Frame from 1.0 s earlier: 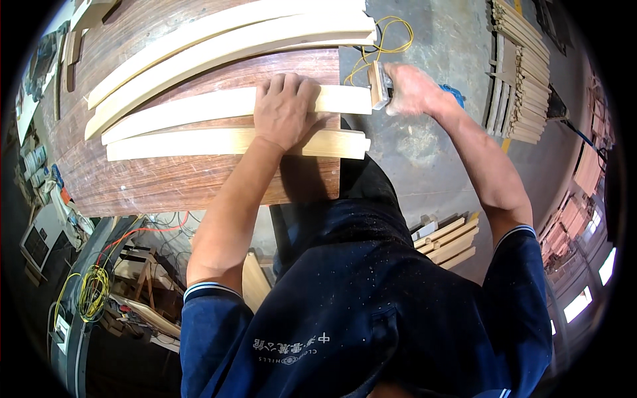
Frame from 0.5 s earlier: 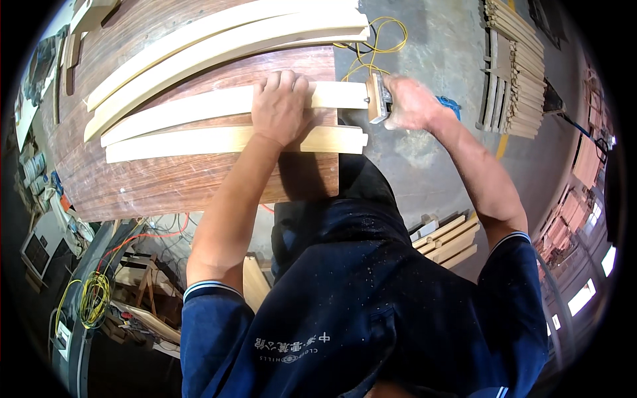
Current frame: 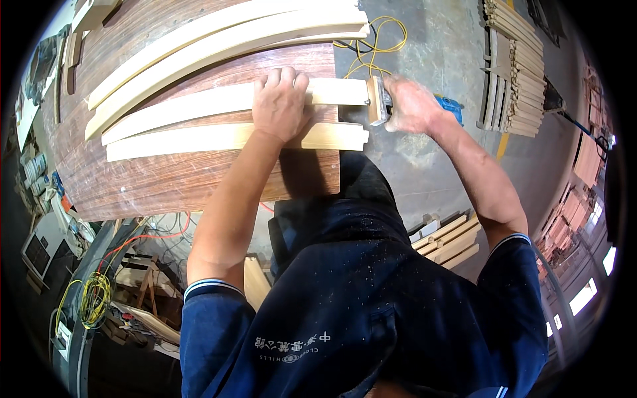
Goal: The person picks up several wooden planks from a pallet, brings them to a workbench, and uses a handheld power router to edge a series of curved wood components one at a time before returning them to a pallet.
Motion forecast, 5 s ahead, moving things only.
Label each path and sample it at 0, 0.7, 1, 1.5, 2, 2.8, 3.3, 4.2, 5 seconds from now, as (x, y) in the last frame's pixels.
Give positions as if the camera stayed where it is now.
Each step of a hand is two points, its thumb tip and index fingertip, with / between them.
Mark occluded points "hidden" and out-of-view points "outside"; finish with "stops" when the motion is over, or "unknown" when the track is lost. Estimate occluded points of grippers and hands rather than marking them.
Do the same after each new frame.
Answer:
handheld power router: (396, 101) (397, 88) (407, 89) (409, 87) (415, 96) (405, 105) (402, 97) (402, 90) (398, 72)
curved wooden slat: (232, 98) (231, 99) (233, 120) stops
curved wooden slat: (217, 46) (217, 46) (217, 46) (227, 44) (221, 69) (232, 87) (239, 86) stops
left hand: (320, 105)/(300, 83) (324, 107)/(299, 81) (316, 98)/(293, 62) (277, 43)/(257, 28) (290, 67)/(281, 38) (304, 93)/(289, 65) (337, 94)/(312, 65) (334, 95)/(312, 71) (341, 97)/(314, 69)
right hand: (392, 120)/(390, 93) (394, 109)/(394, 81) (403, 111)/(402, 81) (404, 108)/(402, 76) (407, 118)/(406, 85) (403, 126)/(396, 91) (395, 113)/(395, 85) (399, 110)/(396, 78) (395, 87)/(394, 65)

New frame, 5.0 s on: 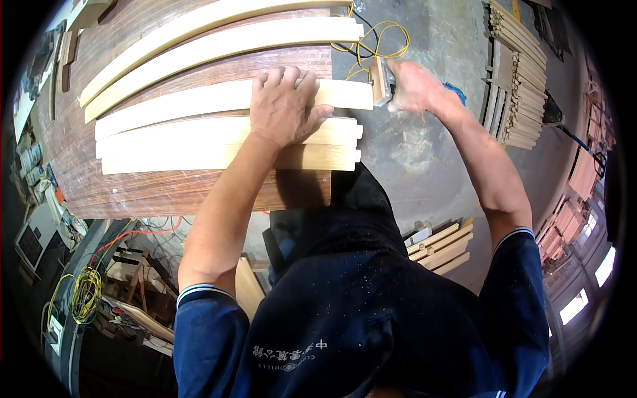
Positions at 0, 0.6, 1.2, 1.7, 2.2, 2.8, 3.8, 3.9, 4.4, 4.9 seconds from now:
handheld power router: (398, 85) (416, 93) (394, 81) (390, 74) (390, 70) (387, 57) (408, 64) (407, 65) (394, 61) (393, 63)
curved wooden slat: (231, 96) (233, 116) (222, 108) stops
curved wooden slat: (214, 46) (214, 46) (223, 71) (219, 72) (219, 72) (218, 72) (240, 89) stops
curved wooden slat: (205, 17) (205, 17) (205, 17) (205, 17) (205, 17) (205, 17) (210, 16) (210, 19) (221, 56) (220, 57)
left hand: (338, 110)/(311, 79) (326, 122)/(307, 89) (304, 72)/(293, 44) (307, 74)/(298, 44) (306, 78)/(296, 46) (298, 71)/(300, 50) (303, 19)/outside (298, 15)/outside (305, 62)/(293, 32) (305, 63)/(290, 32)
right hand: (394, 100)/(395, 78) (408, 117)/(405, 80) (393, 100)/(385, 68) (387, 88)/(387, 63) (386, 84)/(387, 59) (385, 77)/(383, 49) (403, 86)/(398, 55) (402, 89)/(396, 56) (391, 81)/(389, 51) (387, 76)/(389, 53)

